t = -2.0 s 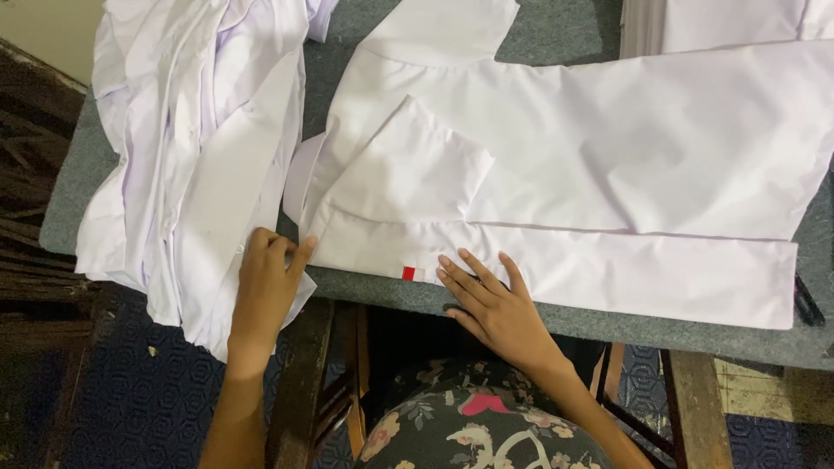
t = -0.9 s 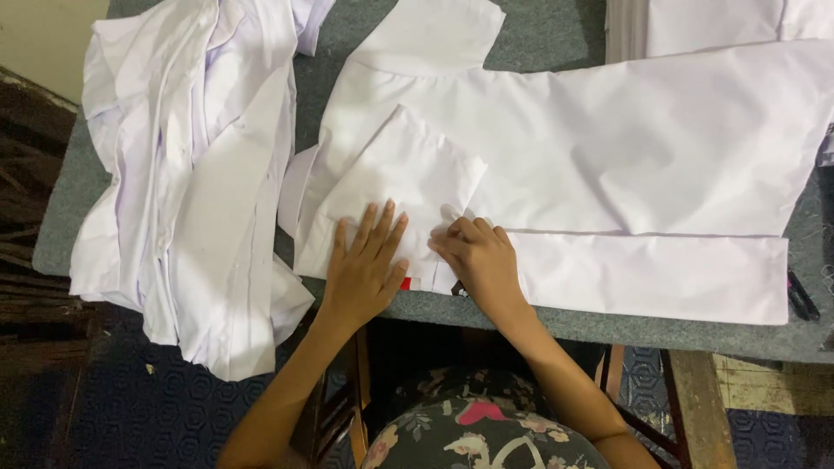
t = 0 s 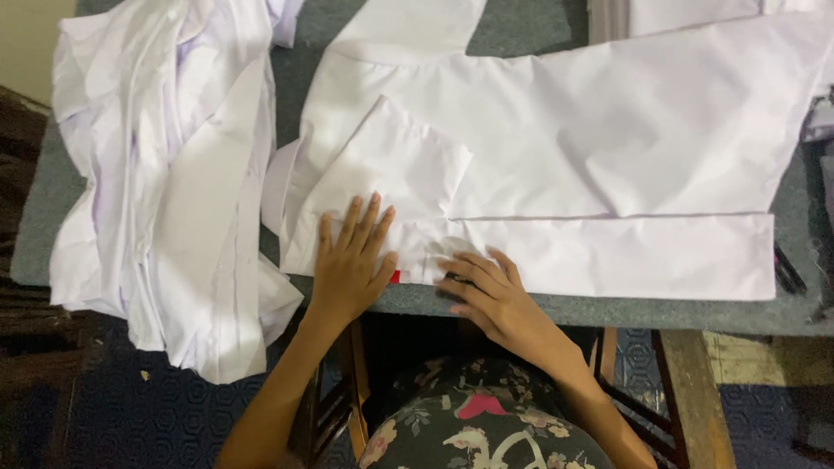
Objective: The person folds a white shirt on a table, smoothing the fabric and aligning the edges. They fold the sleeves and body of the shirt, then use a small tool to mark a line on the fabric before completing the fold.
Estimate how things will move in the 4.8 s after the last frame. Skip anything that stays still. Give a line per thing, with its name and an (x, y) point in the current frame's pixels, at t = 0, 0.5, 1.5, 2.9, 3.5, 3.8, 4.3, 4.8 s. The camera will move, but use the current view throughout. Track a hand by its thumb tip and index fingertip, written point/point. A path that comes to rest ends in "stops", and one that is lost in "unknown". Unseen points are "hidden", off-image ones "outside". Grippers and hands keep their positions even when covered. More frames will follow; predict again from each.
left hand: (394, 252)/(395, 209) (395, 252)/(395, 208) (395, 252)/(395, 209) (397, 255)/(396, 210) (396, 258)/(394, 211) (397, 257)/(395, 212) (492, 232)/(507, 241) (471, 224)/(473, 234)
right hand: (450, 307)/(432, 282) (577, 286)/(578, 276) (520, 289)/(517, 287) (604, 245)/(592, 211) (784, 240)/(746, 224) (782, 246)/(726, 255) (545, 208)/(551, 235) (654, 231)/(662, 233)

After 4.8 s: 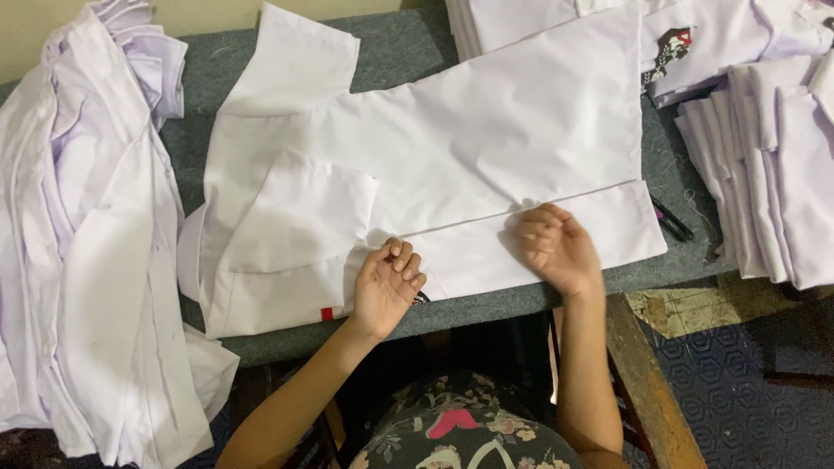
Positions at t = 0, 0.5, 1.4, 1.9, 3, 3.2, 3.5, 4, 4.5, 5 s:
left hand: (387, 246)/(391, 256) (387, 246)/(390, 253) (386, 243)/(414, 213) (387, 241)/(413, 213) (436, 242)/(436, 207) (398, 249)/(429, 219) (292, 286)/(337, 247) (218, 327)/(243, 284) (204, 337)/(216, 289) (360, 279)/(377, 241)
right hand: (553, 215)/(558, 215) (648, 197)/(614, 174) (489, 246)/(458, 225) (640, 222)/(614, 202) (498, 236)/(491, 207) (498, 240)/(493, 209) (503, 242)/(495, 210) (505, 244)/(499, 212) (493, 244)/(485, 211) (454, 272)/(438, 244)

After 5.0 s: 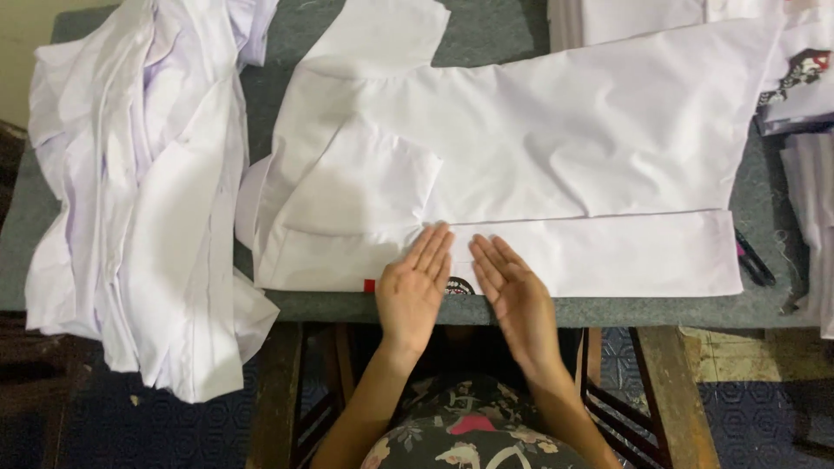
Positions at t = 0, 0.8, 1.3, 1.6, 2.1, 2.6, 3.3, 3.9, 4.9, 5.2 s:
white short-sleeved shirt: (495, 172) (495, 172) (495, 172) (495, 172) (495, 172) (495, 172) (495, 172) (486, 173) (474, 173) (475, 174)
left hand: (408, 258)/(429, 224) (249, 283)/(270, 245) (289, 257)/(309, 206) (283, 272)/(276, 239) (267, 280)/(287, 234) (270, 278)/(290, 233) (275, 276)/(290, 234) (273, 275)/(288, 233) (279, 271)/(292, 229) (287, 270)/(299, 230)
right hand: (508, 270)/(493, 238) (727, 265)/(710, 231) (511, 198)/(483, 181) (335, 213)/(308, 202) (347, 139)/(316, 157) (369, 95)/(346, 109) (361, 119)/(334, 122) (403, 91)/(386, 86) (367, 199)/(357, 190) (371, 305)/(356, 290)

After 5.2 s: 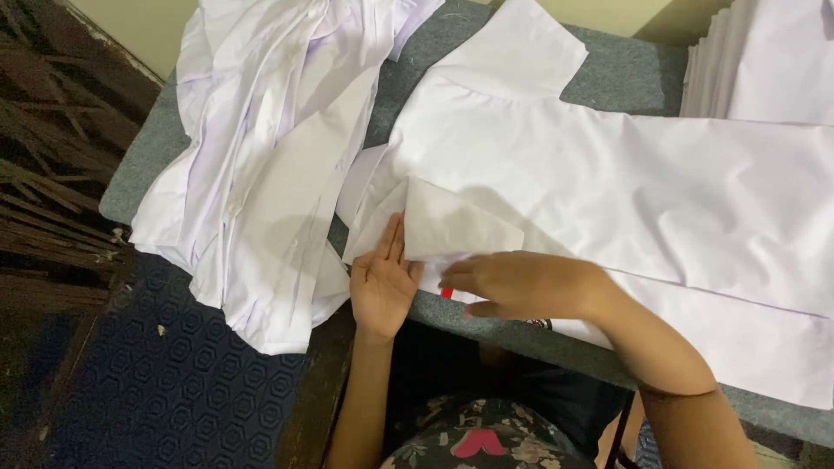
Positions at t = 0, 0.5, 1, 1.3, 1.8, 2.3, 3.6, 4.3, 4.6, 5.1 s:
left hand: (375, 252)/(392, 218) (395, 232)/(374, 203) (385, 234)/(383, 216) (381, 232)/(380, 221) (352, 239)/(352, 231) (376, 242)/(381, 234) (373, 239)/(376, 240) (361, 243)/(363, 245) (351, 251)/(349, 256) (341, 254)/(339, 256)
right hand: (463, 309)/(446, 291) (502, 247)/(493, 237) (481, 270)/(474, 268) (479, 275)/(480, 273) (434, 252)/(429, 243) (426, 283)/(411, 260) (419, 292)/(417, 283) (411, 307)/(405, 282) (406, 282)/(396, 239) (429, 291)/(417, 274)

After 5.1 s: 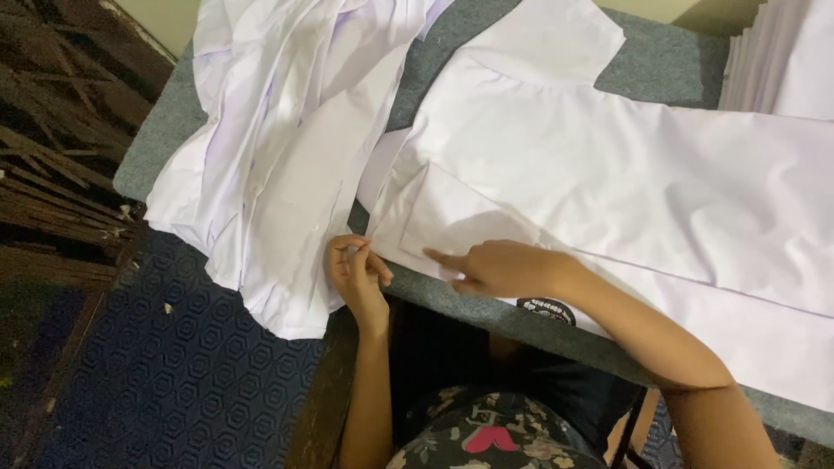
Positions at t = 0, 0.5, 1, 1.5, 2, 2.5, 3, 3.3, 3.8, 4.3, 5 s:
left hand: (363, 243)/(361, 245) (364, 246)/(360, 247) (366, 246)/(362, 248) (365, 247)/(359, 249) (369, 246)/(366, 250) (369, 248)/(366, 249) (368, 248)/(365, 248) (374, 245)/(379, 249) (466, 211)/(463, 174) (466, 211)/(449, 171) (461, 211)/(453, 172)
right hand: (454, 285)/(439, 267) (443, 313)/(434, 271) (442, 304)/(434, 264) (435, 327)/(433, 294) (457, 344)/(440, 291) (432, 337)/(422, 285) (444, 362)/(414, 327) (438, 348)/(457, 347) (479, 255)/(477, 250) (487, 161)/(465, 181) (494, 198)/(486, 223)

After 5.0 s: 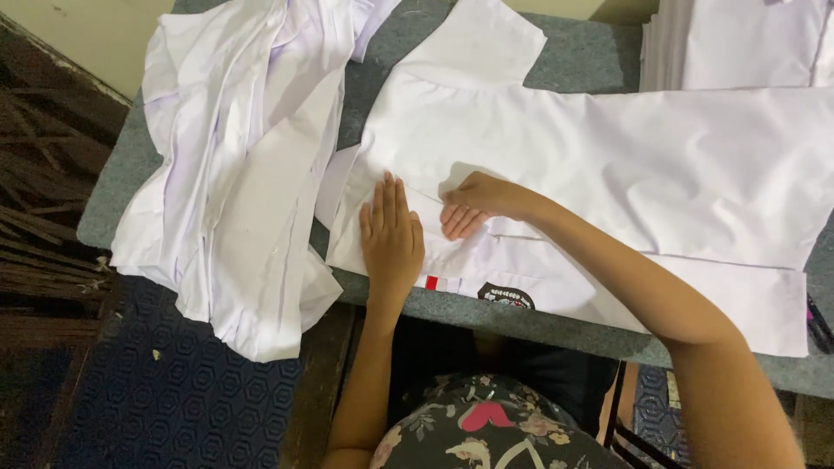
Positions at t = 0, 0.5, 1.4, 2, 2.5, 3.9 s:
left hand: (413, 215)/(401, 180) (385, 210)/(388, 179) (358, 197)/(373, 167) (354, 198)/(371, 168) (357, 200)/(371, 169) (366, 224)/(391, 192)
right hand: (441, 199)/(439, 223) (465, 199)/(476, 227) (444, 231)/(440, 258) (501, 253)/(507, 283) (431, 205)/(425, 230) (430, 232)/(427, 256)

